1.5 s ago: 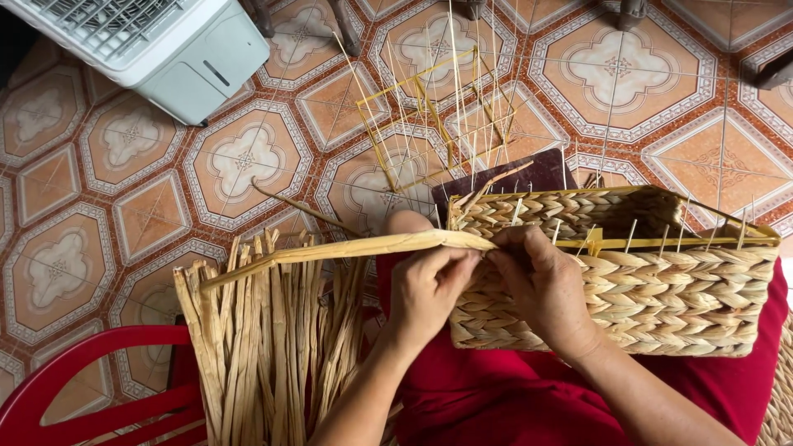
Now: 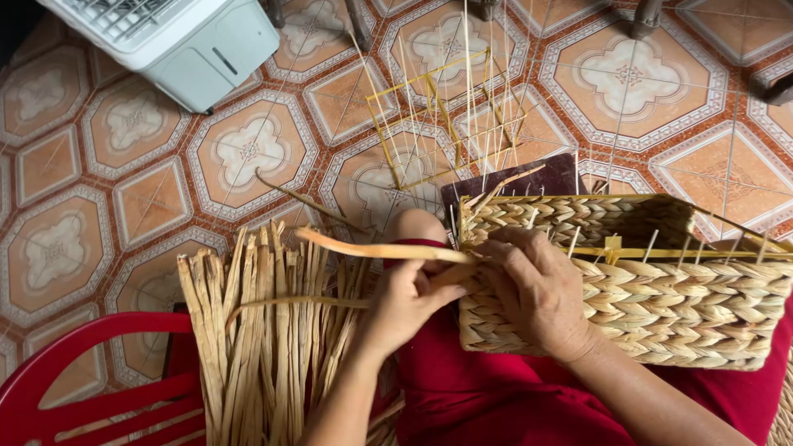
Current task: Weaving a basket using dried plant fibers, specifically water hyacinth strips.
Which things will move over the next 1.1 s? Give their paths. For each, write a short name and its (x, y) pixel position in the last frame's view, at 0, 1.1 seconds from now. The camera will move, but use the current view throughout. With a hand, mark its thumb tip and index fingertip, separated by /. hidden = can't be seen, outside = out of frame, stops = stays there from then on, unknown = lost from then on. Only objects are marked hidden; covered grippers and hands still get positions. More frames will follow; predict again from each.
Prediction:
long water hyacinth strip: (384, 251) (397, 220)
short water hyacinth strip: (297, 302) (294, 328)
left hand: (451, 283)/(449, 264) (447, 240)/(449, 237)
right hand: (484, 269)/(484, 247) (488, 269)/(476, 233)

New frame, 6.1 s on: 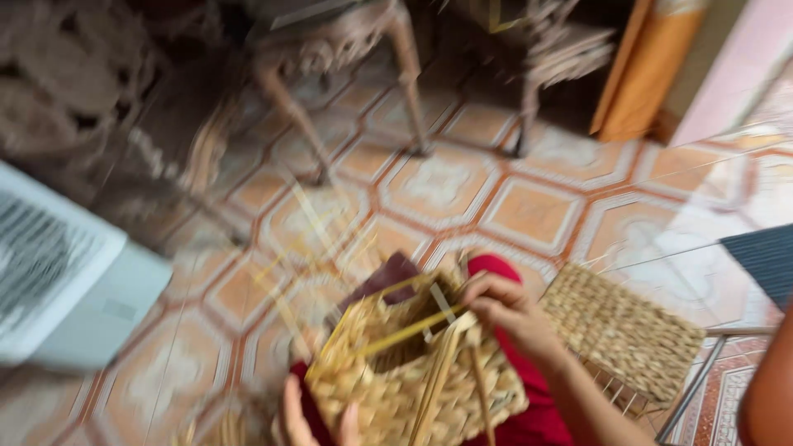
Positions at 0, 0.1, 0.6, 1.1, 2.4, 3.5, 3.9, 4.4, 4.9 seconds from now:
woven water hyacinth basket: (415, 365) (416, 371) (407, 369) (404, 375) (408, 381) stops
long water hyacinth strip: (436, 378) (434, 392) (432, 351) (430, 373) (406, 358) (289, 416) (287, 425) outside outside
short water hyacinth strip: (482, 390) (488, 395) (481, 406) (477, 398) (413, 343) (407, 337) (405, 335) (449, 339) (460, 333)
left hand: (340, 407)/(282, 399) (384, 416)/(340, 386) (425, 368)/(422, 358) (452, 332)/(451, 322) (378, 356)/(384, 342) (455, 373)/(446, 350) (425, 376)/(404, 358) (444, 401)/(429, 388) (432, 389)/(425, 385)
right hand: (475, 308)/(468, 308) (479, 305)/(470, 305) (480, 327)/(467, 305) (474, 318)/(469, 310) (468, 342)/(458, 329) (480, 309)/(471, 297) (460, 347)/(450, 328) (495, 339)/(485, 324) (494, 343)/(497, 334)

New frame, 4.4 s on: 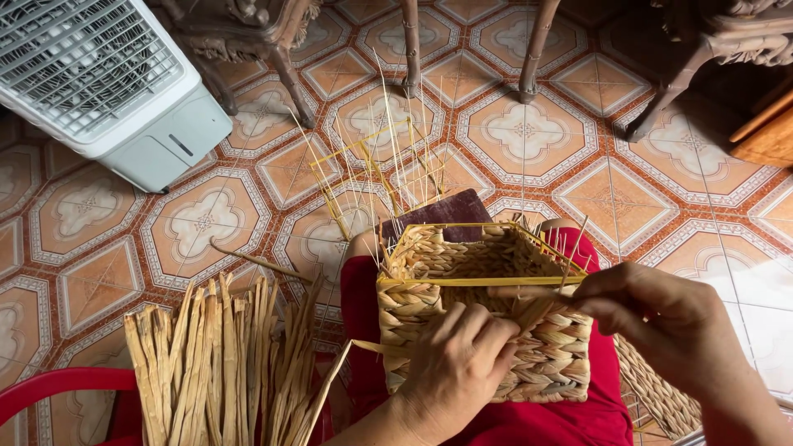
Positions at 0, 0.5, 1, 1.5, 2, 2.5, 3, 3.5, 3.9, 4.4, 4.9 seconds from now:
woven water hyacinth basket: (483, 315) (484, 316) (482, 322) (461, 291) (482, 312) (486, 308) (486, 305) (487, 302) (494, 300) (492, 302) (491, 295)
long water hyacinth strip: (359, 346) (364, 349) (360, 348) (419, 338) (487, 325) (454, 342) (511, 306) (387, 321) (365, 324) (403, 333) (483, 253)
short water hyacinth strip: (539, 294) (555, 292) (531, 291) (507, 291) (485, 291) (464, 294) (622, 293) (624, 301) (618, 302) (617, 316) (523, 263)
left hand: (512, 348)/(504, 331) (508, 333)/(500, 327) (476, 300)/(489, 270) (463, 304)/(472, 281) (450, 294)/(441, 296) (410, 305)/(400, 312) (537, 323)/(509, 299) (496, 305)/(510, 292) (505, 320)/(511, 293) (510, 333)/(509, 298) (543, 313)/(541, 279)
right hand: (594, 311)/(587, 293) (590, 315)/(602, 307) (534, 299)/(534, 283) (508, 302)/(508, 286) (533, 307)/(528, 272) (545, 306)/(537, 255) (566, 294)/(559, 281) (576, 290)/(564, 285) (610, 238)/(589, 214) (531, 316)/(485, 295) (516, 252)/(516, 234)

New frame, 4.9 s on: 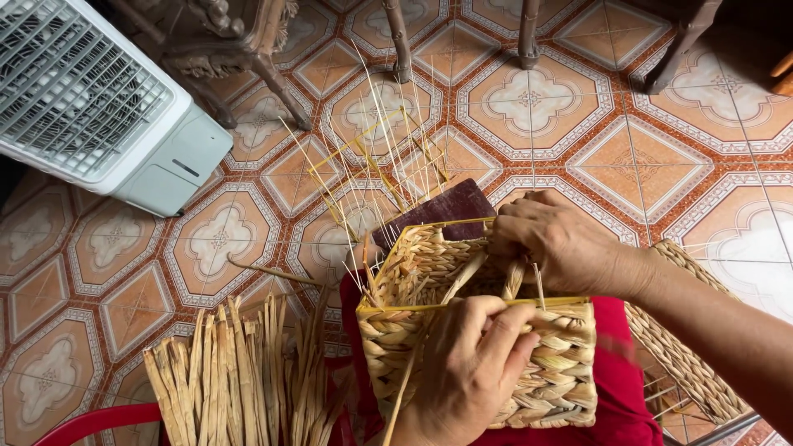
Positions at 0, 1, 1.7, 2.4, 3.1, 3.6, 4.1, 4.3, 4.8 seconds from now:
woven water hyacinth basket: (476, 322) (470, 322) (473, 322) (472, 325) (472, 322) (481, 326) (478, 346) (483, 343) (484, 348)
long water hyacinth strip: (465, 275) (533, 206) (545, 202) (507, 217) (511, 285) (544, 212) (663, 366) (633, 402) (625, 407)
short water hyacinth strip: (513, 279) (504, 397) (509, 403) (501, 405) (494, 393) (512, 391) (555, 353) (564, 320) (600, 325)
left hand: (531, 342)/(523, 310) (525, 336)/(525, 322) (531, 342)/(535, 326) (535, 339)/(535, 307) (512, 334)/(508, 314) (516, 327)/(516, 316) (524, 321)/(526, 315) (526, 312)/(527, 307) (556, 325)/(564, 314)
right hand: (505, 266)/(502, 247) (538, 186)/(531, 208) (523, 193)/(524, 194) (510, 229)/(501, 225) (527, 314)/(521, 290) outside/(766, 35) outside/(792, 262) (545, 318)/(538, 273) (602, 340)/(611, 309)

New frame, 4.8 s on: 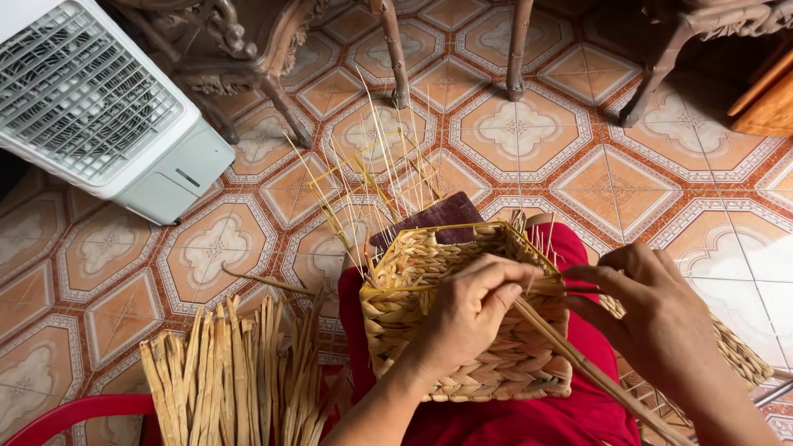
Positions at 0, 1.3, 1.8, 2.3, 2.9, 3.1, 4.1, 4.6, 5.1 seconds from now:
woven water hyacinth basket: (465, 313) (486, 323) (499, 300) (508, 284) (478, 293) (477, 284) (476, 272) (483, 273) (487, 269)
long water hyacinth strip: (589, 369) (582, 347) hidden hidden (610, 350) (591, 336) (583, 314) (581, 306) (653, 298)
pale water hyacinth strip: hidden hidden hidden (282, 328) (616, 272) (596, 266) (710, 290) (612, 292) (684, 316)
left hand: (526, 286)/(532, 277) (518, 301)/(507, 269) (292, 358)/(290, 353) (276, 352)/(282, 346) (482, 322)/(482, 300) (518, 273)/(511, 247) (524, 260)/(519, 255) (546, 297)/(547, 257) (551, 290)/(555, 273)
right hand: (566, 306)/(573, 278) (617, 306)/(613, 313) unknown

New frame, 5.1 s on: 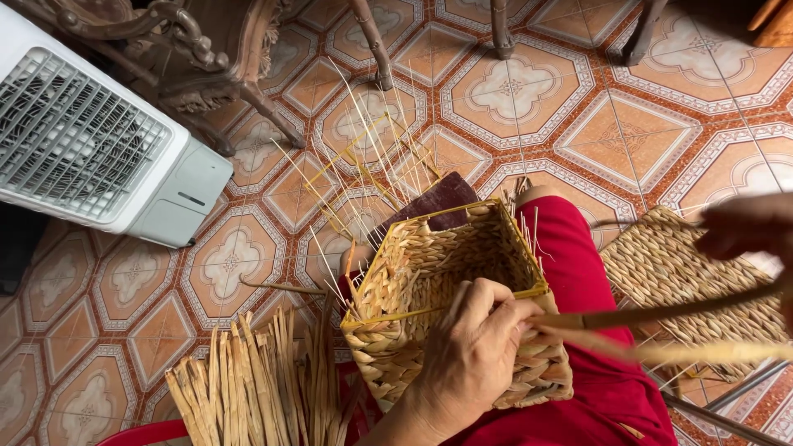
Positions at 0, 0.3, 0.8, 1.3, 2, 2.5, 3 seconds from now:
long water hyacinth strip: (657, 312) (621, 389) (618, 386) (618, 391) (638, 373) (637, 385) (624, 391)
pale water hyacinth strip: (682, 353) (622, 369) (681, 412) (670, 402) (632, 395) (629, 407) (598, 405)
left hand: (529, 324)/(531, 306) (518, 330)/(534, 317) (511, 329)/(530, 321) (519, 334)/(530, 322) (520, 335)/(530, 318) (518, 336)/(530, 322) (527, 343)/(532, 329)

